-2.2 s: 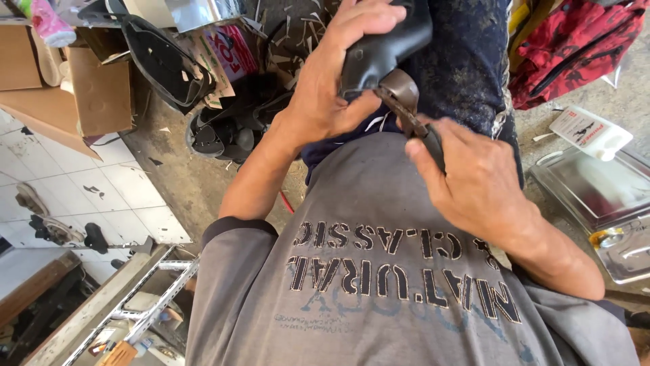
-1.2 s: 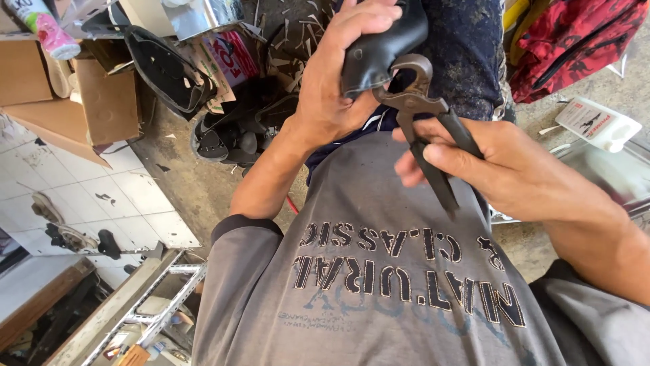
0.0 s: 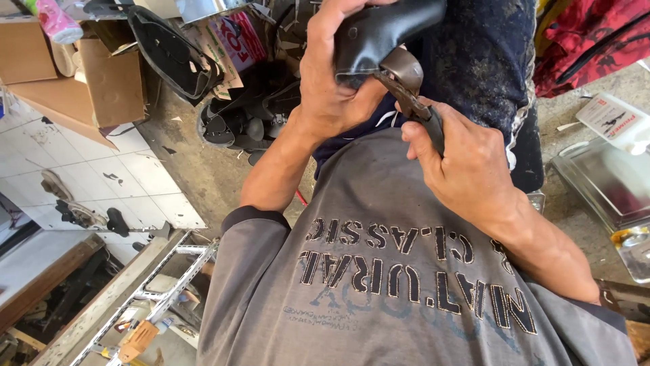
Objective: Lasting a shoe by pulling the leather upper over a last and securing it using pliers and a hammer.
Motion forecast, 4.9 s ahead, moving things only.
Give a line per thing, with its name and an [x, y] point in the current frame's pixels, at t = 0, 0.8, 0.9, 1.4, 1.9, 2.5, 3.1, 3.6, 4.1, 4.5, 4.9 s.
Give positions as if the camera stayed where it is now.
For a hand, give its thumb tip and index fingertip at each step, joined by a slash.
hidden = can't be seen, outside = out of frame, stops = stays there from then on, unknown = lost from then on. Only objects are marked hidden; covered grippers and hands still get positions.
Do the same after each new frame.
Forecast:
black leather shoe on a last: [386, 33] [383, 47] [381, 49] [356, 31] [360, 30] [294, 15] [374, 3] [345, 7] [395, 9] [386, 16] [390, 32]
metal lasting pliers with dark handles: [412, 102] [401, 122] [399, 124] [372, 134] [384, 87] [474, 68] [413, 48] [420, 73] [425, 95] [429, 71] [434, 93]
left hand: [392, 61]/[360, 5] [361, 84]/[375, 40] [358, 85]/[371, 43] [330, 55]/[332, 14] [330, 50]/outside [247, 24]/outside [339, 22]/outside [271, 2]/outside [363, 45]/outside [357, 44]/outside [370, 60]/outside
right hand: [409, 127]/[414, 104] [405, 133]/[410, 116] [402, 134]/[409, 115] [385, 151]/[385, 119] [393, 105]/[386, 80] [468, 110]/[462, 93] [414, 80]/[396, 59] unknown

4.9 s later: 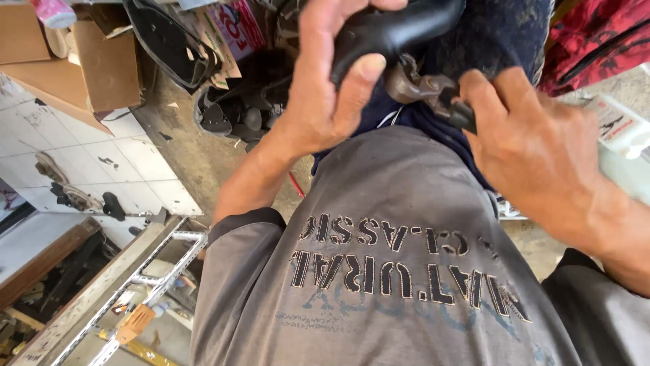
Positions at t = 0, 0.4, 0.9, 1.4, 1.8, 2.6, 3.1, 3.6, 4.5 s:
black leather shoe on a last: [394, 28] [391, 24] [388, 25] [376, 31] [383, 38] outside [386, 9] [375, 8] [394, 57]
metal lasting pliers with dark handles: [437, 96] [433, 84] [420, 93] [408, 87] [399, 96] [454, 145] stops
rusty hammer with a wooden handle: hidden hidden hidden hidden hidden hidden [602, 15] [595, 13] [479, 79]
left hand: [372, 59]/outside [367, 52]/outside [371, 50]/outside [360, 52]/outside [373, 64]/[362, 13] [379, 20]/outside [416, 30]/outside [406, 29]/outside [378, 44]/outside
right hand: [463, 113]/[473, 83] [448, 98]/[439, 59] [436, 106]/[448, 81] [417, 99]/[426, 81] [395, 111]/[406, 104] unknown

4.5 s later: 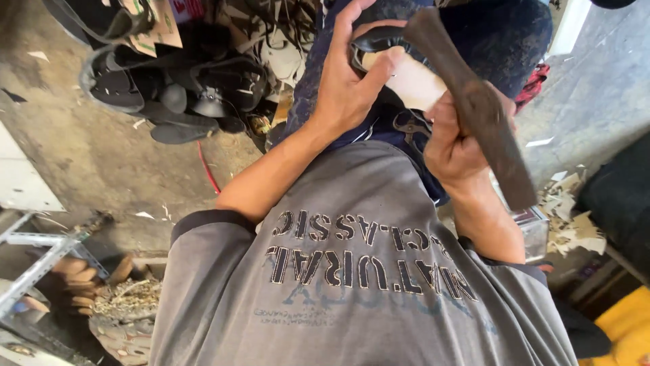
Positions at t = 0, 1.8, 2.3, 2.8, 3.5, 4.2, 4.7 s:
black leather shoe on a last: [404, 71] hidden hidden hidden [405, 110] [476, 69] [505, 55]
rusty hammer with a wooden handle: [475, 107] [511, 81] [561, 67] [616, 91] [521, 136] hidden hidden
right hand: [437, 105]/[441, 100] [495, 82]/[496, 80] [513, 85]/[548, 71] [576, 94]/[573, 85] [488, 142]/[479, 136] outside [525, 53]/[549, 28]

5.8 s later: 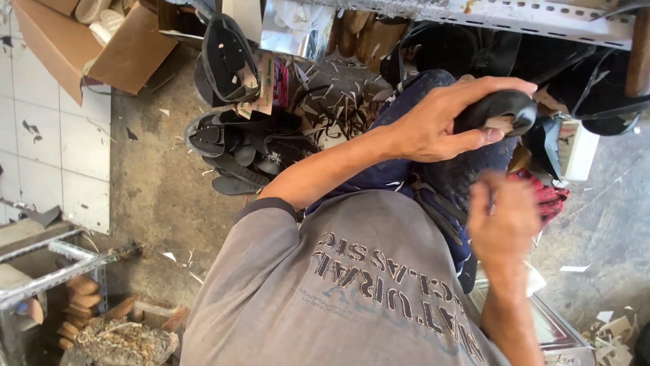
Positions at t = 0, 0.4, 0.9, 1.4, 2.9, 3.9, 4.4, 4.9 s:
black leather shoe on a last: [498, 114] [457, 100] [465, 105] [492, 114] [486, 130] [490, 118] [498, 137] [491, 109]
metal lasting pliers with dark handles: [435, 208] [437, 203] [503, 206] [477, 170] [469, 188] [477, 177] [487, 200] [480, 167]
left hand: [494, 135]/[525, 91] [461, 119]/[482, 79] [463, 122]/[490, 79] [491, 133]/[513, 98] [483, 148]/[503, 114] [485, 137]/[507, 116] [479, 142]/[512, 134] [487, 127]/[511, 91]
right hand: [479, 186]/[493, 177] [458, 220]/[460, 214] [468, 204]/[461, 200] [474, 193]/[459, 175] [464, 216]/[445, 191] [470, 201]/[471, 177] [482, 220]/[470, 222] [469, 193]/[459, 201]

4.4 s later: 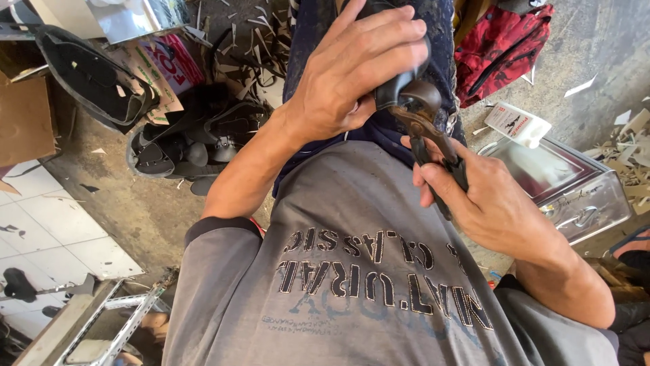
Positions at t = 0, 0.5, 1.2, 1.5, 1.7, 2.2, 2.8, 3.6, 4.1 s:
black leather shoe on a last: [398, 59] [370, 27] [369, 37] [376, 43] [370, 53] [347, 24] [348, 23] [363, 27] [363, 29]
metal lasting pliers with dark handles: [425, 130] [403, 93] [392, 106] [398, 110] [388, 121] [383, 102] [392, 66] [412, 69] [416, 78]
left hand: [380, 75]/[413, 47] [374, 58]/outside [377, 59]/outside [364, 112]/[390, 20] [365, 80]/[380, 26] [329, 33]/[326, 37] [330, 44]/[339, 17] [346, 42]/outside [351, 47]/[361, 3]
right hand: [425, 163]/[415, 166] [401, 136]/[397, 144] [389, 127]/[388, 109] [394, 127]/[400, 120] [388, 128]/[391, 119] [384, 119]/[390, 101] [412, 84]/[410, 80] [430, 73]/[432, 55] [456, 109]/[428, 62]

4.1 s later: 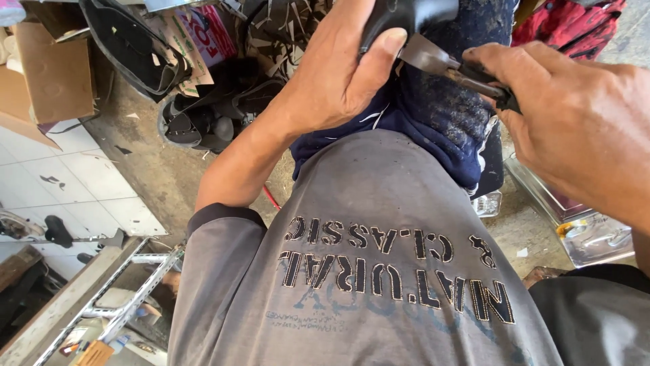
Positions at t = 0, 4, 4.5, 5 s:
black leather shoe on a last: [408, 12] hidden [378, 30] [393, 45]
metal lasting pliers with dark handles: [459, 71] [415, 103] [440, 76] [439, 95]
right hand: [500, 109]/[476, 54] [408, 115]/[405, 90] [432, 89]/[436, 83] [438, 106]/[452, 106]

